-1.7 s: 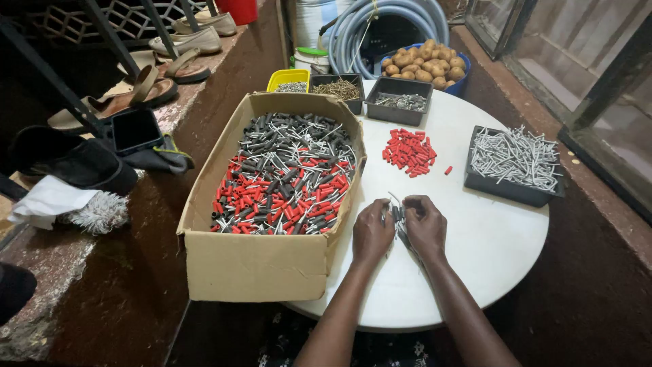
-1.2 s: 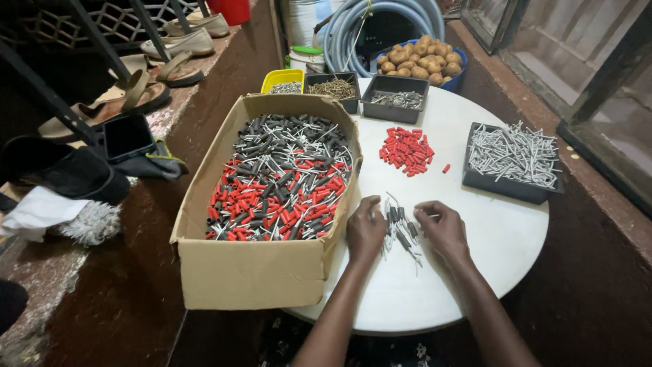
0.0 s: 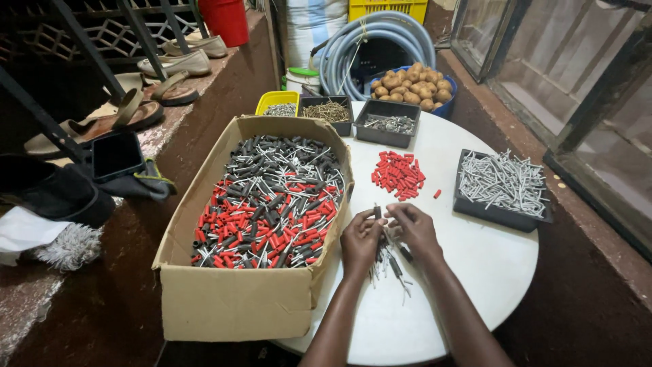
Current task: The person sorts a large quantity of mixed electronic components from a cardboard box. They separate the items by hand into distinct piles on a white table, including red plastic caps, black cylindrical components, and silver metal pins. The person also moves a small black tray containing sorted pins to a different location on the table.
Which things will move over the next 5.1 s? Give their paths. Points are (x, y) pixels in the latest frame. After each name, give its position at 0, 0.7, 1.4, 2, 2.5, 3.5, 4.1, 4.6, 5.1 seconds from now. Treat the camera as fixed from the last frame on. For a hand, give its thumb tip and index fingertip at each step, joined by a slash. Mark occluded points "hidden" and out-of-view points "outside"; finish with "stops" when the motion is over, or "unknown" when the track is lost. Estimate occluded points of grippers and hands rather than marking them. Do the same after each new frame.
black cylindrical sleeve: (377, 212) (367, 215) (368, 222) hidden hidden hidden hidden hidden hidden
silver metal pin: hidden (387, 220) (386, 230) (498, 181) (511, 165) hidden hidden hidden hidden
silver metal pin: hidden hidden hidden hidden hidden (392, 207) (399, 201) (491, 140) (503, 167)
left hand: (380, 223)/(376, 211) (376, 215)/(375, 208) (367, 212)/(369, 219) (361, 214)/(364, 215) (367, 221)/(367, 215) (395, 227)/(390, 222) (395, 232)/(393, 233) (371, 221)/(374, 229) (370, 212)/(378, 223)
right hand: (389, 207)/(389, 209) (382, 225)/(382, 219) (375, 224)/(374, 222) (489, 181)/(501, 186) (495, 181)/(503, 174) (400, 218)/(395, 218) (395, 219)/(391, 217) (478, 168)/(483, 168) (497, 177)/(505, 172)

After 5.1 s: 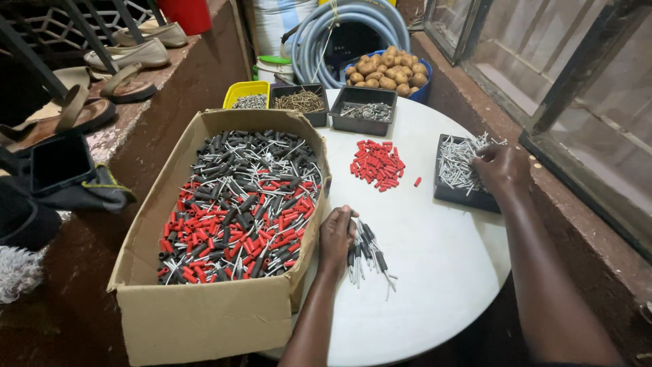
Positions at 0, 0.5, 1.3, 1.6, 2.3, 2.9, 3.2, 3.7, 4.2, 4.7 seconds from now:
black cylindrical sleeve: hidden hidden hidden hidden (359, 233) (355, 228) (356, 226) (363, 230) (343, 227) (344, 227)
silver metal pin: hidden hidden hidden hidden hidden (369, 225) (372, 219) (382, 223) (381, 180) (526, 155)
left hand: (346, 206)/(356, 217) (363, 221)/(366, 228) (195, 85)/(223, 121) (315, 137)/(302, 134) (355, 244)/(361, 215) (357, 235)/(355, 225) (360, 233)/(359, 225) (366, 234)/(364, 230) (351, 228)/(346, 217) (352, 228)/(349, 217)
right hand: (471, 162)/(479, 157) (418, 207)/(420, 203) (407, 212)/(407, 207) (402, 213)/(402, 207) (372, 243)/(374, 235) (369, 229)/(368, 219) (361, 226)/(362, 216) (387, 226)/(385, 222) (391, 181)/(394, 175) (528, 159)/(530, 157)

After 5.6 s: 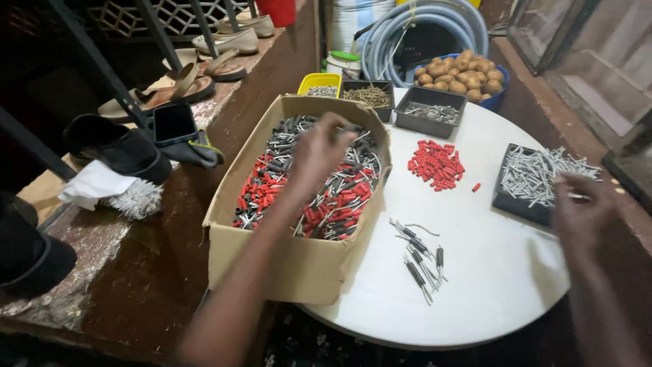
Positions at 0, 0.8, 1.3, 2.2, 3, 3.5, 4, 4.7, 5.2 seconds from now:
silver metal pin: hidden hidden (406, 212) (410, 214) (416, 204) (408, 202) (414, 201) (446, 189) (632, 179)
left hand: (353, 133)/(349, 129) (413, 226)/(409, 229) (404, 224)/(404, 222) (408, 225)/(408, 231) (403, 223)/(409, 239) (393, 218)/(399, 234) (399, 218)/(408, 232) (397, 223)/(405, 235) (413, 228)/(410, 231)
right hand: (561, 179)/(560, 175) (417, 222)/(422, 219) (413, 222)/(418, 220) (409, 212)/(407, 215) (414, 197)/(415, 201) (408, 190)/(409, 193) (414, 192)/(413, 198) (460, 182)/(457, 182) (629, 175)/(635, 176)

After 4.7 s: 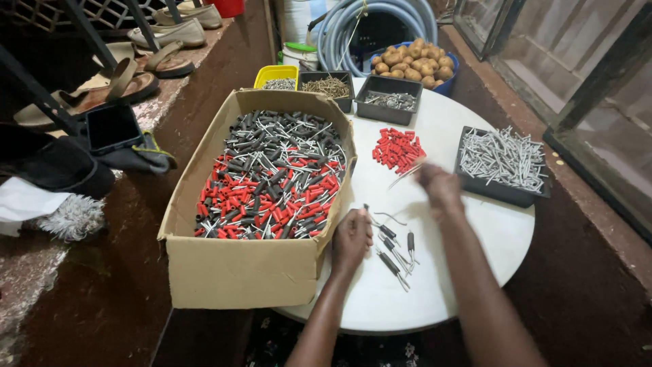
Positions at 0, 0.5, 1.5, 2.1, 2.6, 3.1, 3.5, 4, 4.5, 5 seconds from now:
silver metal pin: (405, 174) (563, 151) (548, 176) hidden hidden hidden hidden hidden hidden hidden
left hand: (362, 212)/(370, 223) (377, 216)/(375, 218) (379, 219)/(377, 219) (274, 147)/(265, 160) (356, 217)/(358, 205) (264, 147)/(265, 138) (266, 135)/(269, 136) (243, 121)/(255, 123) (264, 166)/(245, 154) (243, 138)/(242, 138)
right hand: (418, 167)/(415, 166) (561, 147)/(566, 148) (553, 178)/(552, 171) (438, 190)/(436, 183) (403, 232)/(404, 228) (330, 152)/(335, 148) (291, 137)/(299, 134) (258, 118)/(265, 122) (265, 166)/(272, 156) (262, 164)/(268, 160)

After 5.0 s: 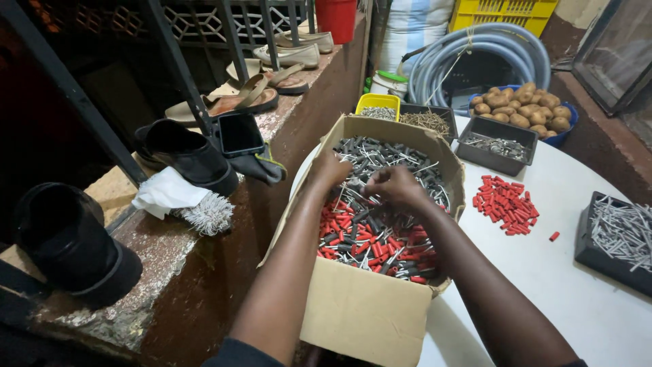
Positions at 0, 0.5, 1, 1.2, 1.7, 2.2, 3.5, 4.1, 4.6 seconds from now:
bunch of black-sleeved pins: hidden hidden (343, 173) (349, 166) (338, 169) (343, 167) (350, 172) (365, 165) (375, 165)
left hand: (347, 166)/(343, 165) (350, 160)/(345, 166) (351, 149)/(351, 155) (353, 141)/(357, 154) (350, 136)/(342, 151) (348, 136)/(354, 158) (373, 150)/(364, 158) (386, 169)/(382, 168) (393, 172)/(390, 173)
right hand: (363, 196)/(367, 193) (358, 200)/(369, 196) (365, 184)/(369, 175) (368, 157)/(370, 154) (367, 180)/(367, 172) (370, 153)/(374, 146) (411, 165)/(404, 164) (393, 149)/(394, 149) (401, 147)/(401, 147)

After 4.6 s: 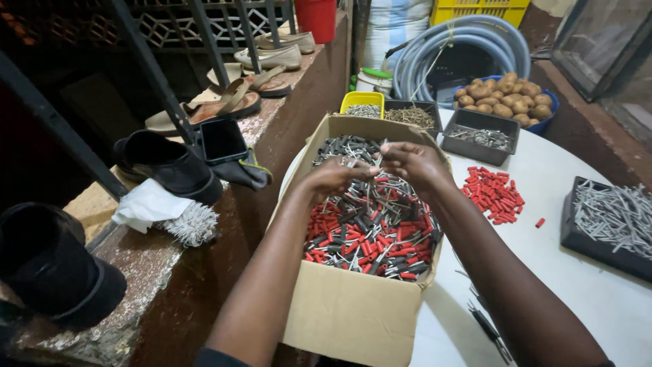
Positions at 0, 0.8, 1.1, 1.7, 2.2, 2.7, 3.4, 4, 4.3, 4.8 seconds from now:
bunch of black-sleeved pins: (359, 168) (476, 235) (453, 279) (460, 286) (453, 296) (459, 306) (470, 303) (468, 302) (473, 307) (446, 304)
left hand: (376, 175)/(374, 175) (515, 226)/(517, 226) (479, 273)/(476, 272) (489, 277)/(485, 270) (456, 268)/(455, 264) (468, 281)/(470, 276) (481, 283)/(481, 280) (476, 274)/(480, 274) (487, 281)/(493, 293) (455, 284)/(454, 280)
right hand: (384, 149)/(384, 148) (502, 204)/(492, 207) (515, 276)/(499, 271) (496, 286)/(489, 280) (442, 166)/(449, 171) (634, 196)/(640, 203) (632, 216)/(633, 212) (484, 272)/(480, 281) (494, 255)/(486, 257) outside

